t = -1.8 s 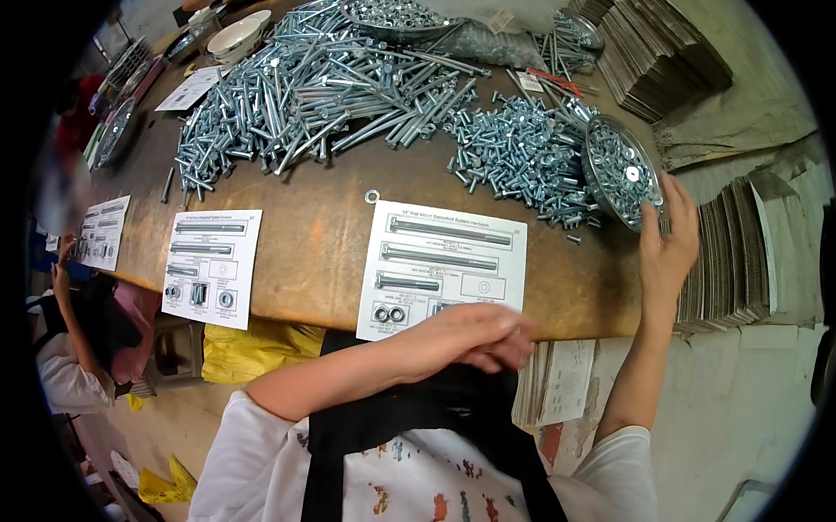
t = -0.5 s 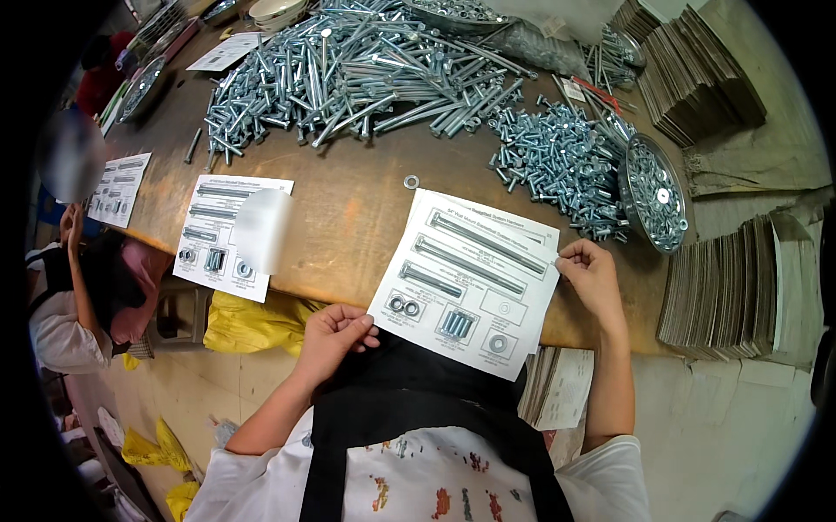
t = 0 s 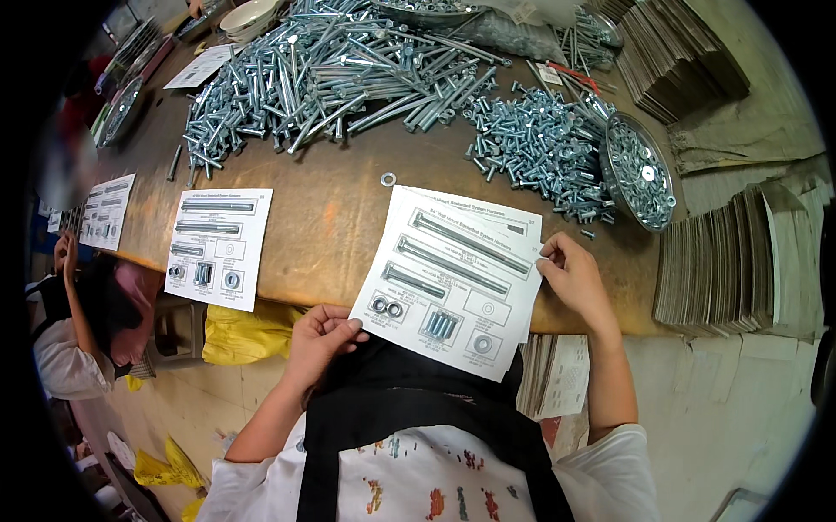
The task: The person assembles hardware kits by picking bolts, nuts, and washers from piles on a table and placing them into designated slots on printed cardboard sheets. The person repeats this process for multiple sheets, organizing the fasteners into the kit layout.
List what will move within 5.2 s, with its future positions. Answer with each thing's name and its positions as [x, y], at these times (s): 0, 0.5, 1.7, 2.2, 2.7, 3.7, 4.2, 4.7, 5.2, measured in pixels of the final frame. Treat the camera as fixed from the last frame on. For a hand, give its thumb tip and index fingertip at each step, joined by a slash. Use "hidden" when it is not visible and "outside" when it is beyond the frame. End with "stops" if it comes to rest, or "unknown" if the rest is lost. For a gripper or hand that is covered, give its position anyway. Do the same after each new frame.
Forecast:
printed cardboard kit sheet: [447, 283] [405, 289] [261, 257] [218, 251] [212, 242] stops
metal bowl of washers: [639, 171] [639, 171] [639, 171] [639, 171] [639, 171] [639, 171] [639, 171] [628, 182] [626, 299]
long steel bolt: hidden hidden hidden hidden hidden [462, 216] [459, 229] [450, 225] [441, 221]
left hand: [353, 320]/[353, 314] [332, 322]/[330, 320] [225, 300]/[230, 305] [181, 289]/[187, 289] [264, 324]/[261, 300] [427, 344]/[445, 300] [446, 229]/[454, 217] [581, 149]/[585, 121] [590, 283]/[600, 248]
right hand: [544, 263]/[547, 254] [514, 242]/[508, 232] [349, 193]/[346, 190] [287, 195]/[287, 193] [334, 184]/[332, 164] [450, 212]/[449, 200] [685, 242]/[695, 243] [651, 232]/[654, 217] [645, 340]/[648, 329]

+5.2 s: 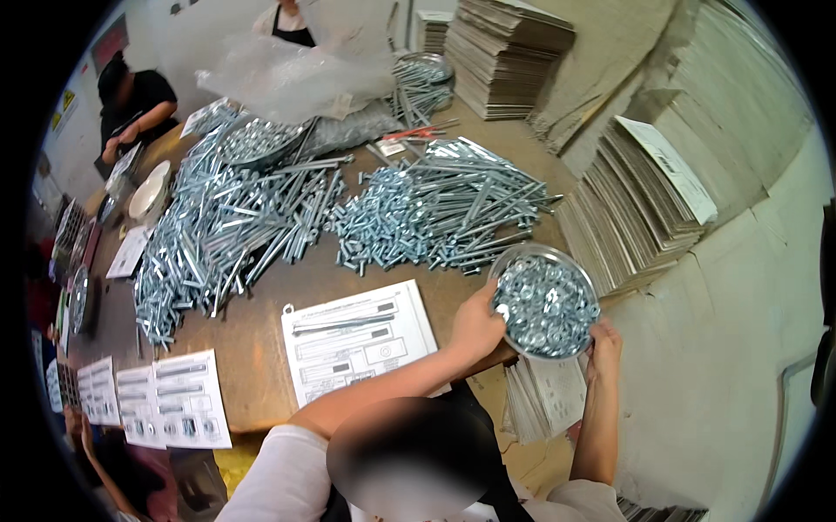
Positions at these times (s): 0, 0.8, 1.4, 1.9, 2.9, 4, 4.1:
metal bowl of washers: [543, 303] [538, 275] stops
medium steel bolt: hidden hidden hidden [352, 219] [345, 342] stops
left hand: [496, 311]/[493, 275] [301, 346]/[295, 328] [322, 219]/[321, 209] [318, 244]/[322, 230] [306, 360]/[302, 345] [271, 342]/[268, 332] [318, 371]/[315, 358]
right hand: [591, 323]/[588, 313] [394, 311]/[388, 304] [405, 294]/[402, 276] [440, 279]/[433, 271] [388, 335]/[381, 325] [357, 356]/[348, 335] [350, 368]/[338, 343]

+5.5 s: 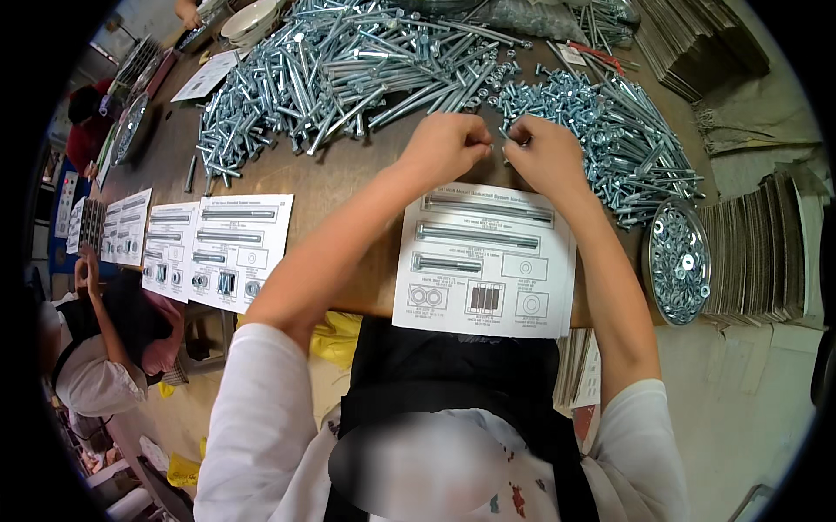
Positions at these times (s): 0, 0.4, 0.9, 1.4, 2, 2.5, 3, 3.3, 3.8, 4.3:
small steel screw: [489, 147] [487, 302] [474, 300] stops
small steel screw: [506, 137] [500, 290] [482, 301] stops
small steel screw: hidden hidden [506, 150] [478, 303] [484, 302] stops
small steel screw: hidden hidden [522, 146] [492, 302] stops
pair of steel hex nuts: hidden hidden hidden hidden hidden hidden hidden [491, 98] [427, 298] [422, 296]
left hand: [485, 150]/[482, 140] [483, 314]/[487, 300] [496, 157]/[497, 152] [466, 321]/[474, 302] [487, 319]/[497, 271] [490, 328]/[497, 279] [373, 226]/[375, 216] [372, 223]/[373, 214] [408, 294]/[409, 276] [413, 310]/[411, 283]
right hand: [512, 144]/[517, 139] [513, 293]/[503, 275] [523, 160]/[528, 147] [500, 289]/[502, 278] [501, 293]/[500, 285] [519, 279]/[517, 263] [488, 105]/[490, 98] [494, 103]/[499, 94] [432, 307]/[436, 292] [442, 306]/[443, 280]

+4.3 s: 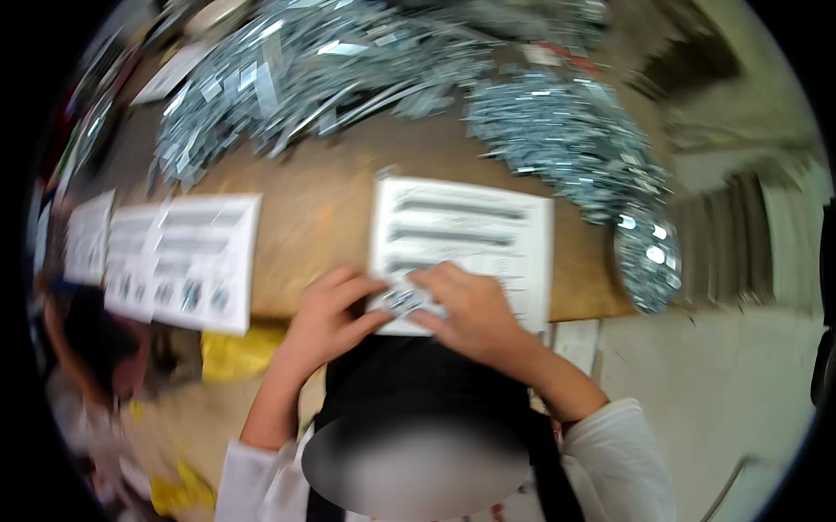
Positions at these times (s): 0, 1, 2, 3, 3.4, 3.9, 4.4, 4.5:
printed cardboard kit sheet: [461, 253] [461, 253] [461, 253] [461, 253] [461, 253] [447, 257] [446, 266] [446, 269]
small stack of steel washers: hidden hidden [512, 263] [525, 305] [505, 295] [496, 310] stops
left hand: [389, 315]/[385, 287] [331, 244]/[342, 238] [527, 245]/[536, 245] [527, 327]/[537, 334] [538, 406]/[547, 392] [350, 302]/[351, 295] [383, 327]/[397, 324] [382, 325]/[397, 319]
right hand: [419, 309]/[420, 282] [641, 222]/[637, 223] [635, 226]/[635, 224] [530, 319]/[539, 283] [510, 309]/[509, 288] [551, 209]/[542, 195] [543, 229]/[551, 232] [542, 240]/[549, 242]

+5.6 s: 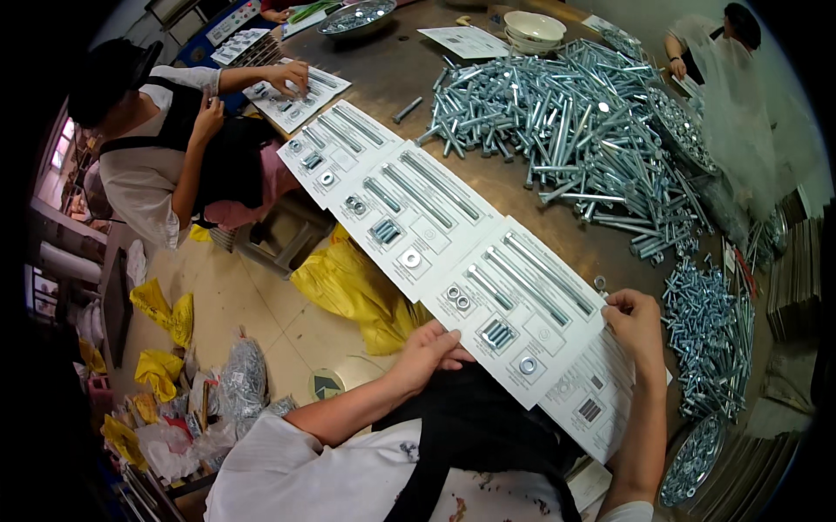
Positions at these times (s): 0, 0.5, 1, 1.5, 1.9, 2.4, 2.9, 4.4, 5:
printed cardboard kit sheet: [513, 311] [494, 280] [424, 220] [418, 216] [414, 210] stops
small steel screw: [499, 337] [499, 337] [499, 337] [499, 337] [401, 234] [399, 232] hidden hidden hidden
small steel screw: [504, 342] [504, 342] [504, 342] [504, 342] [370, 237] [358, 228] hidden hidden hidden
left hand: [458, 331]/[469, 330] [427, 299]/[440, 294] [357, 231]/[368, 236] [353, 233]/[354, 251] [398, 253]/[384, 215] [394, 241]/[388, 216] [387, 242]/[378, 211] [576, 311]/[588, 287] [589, 321]/[600, 302]
right hand: [608, 312]/[609, 307] [592, 280]/[592, 278] [512, 212]/[513, 212] [507, 208]/[511, 205] [419, 240]/[426, 234] [406, 232]/[409, 229] [396, 229]/[397, 223] [707, 366]/[712, 359] [720, 356]/[728, 354]

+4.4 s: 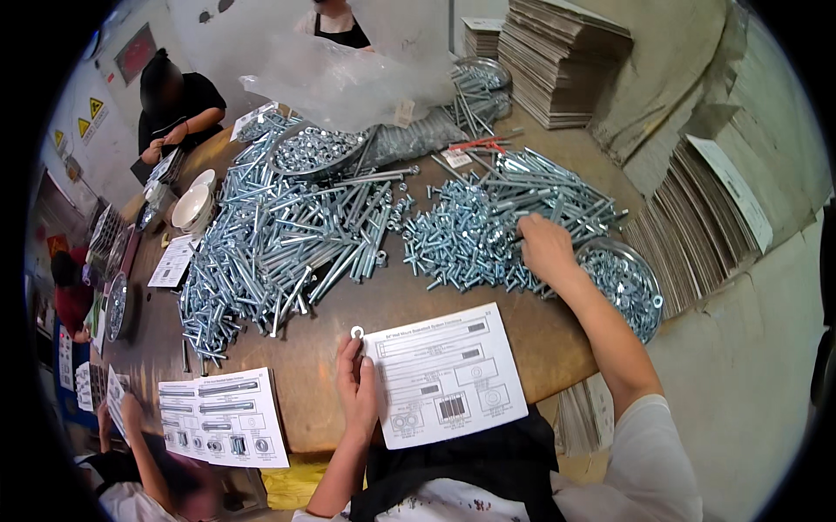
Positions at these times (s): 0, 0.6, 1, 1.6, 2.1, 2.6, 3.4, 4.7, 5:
long steel bolt: [519, 235] [519, 223] [415, 359] [412, 346] stops
medium steel bolt: hidden hidden hidden hidden [303, 302] [334, 344] [423, 367] stops
short steel bolt: hidden hidden hidden hidden hidden hidden hidden [261, 323] [377, 386]
left hand: [370, 363]/[361, 340] [382, 360]/[374, 341] [375, 359]/[369, 337] [390, 355]/[383, 337] [306, 310]/[302, 303] [352, 337]/[357, 329] [388, 383]/[384, 367] [256, 320]/[250, 318] [353, 392]/[346, 390]
right hand: [527, 241]/[524, 232] [521, 226]/[524, 215] [412, 341]/[405, 329] [481, 330]/[479, 319] [499, 321]/[492, 305] [436, 347]/[428, 332] [477, 355]/[471, 342] [459, 352]/[451, 347] [459, 367]/[453, 359]

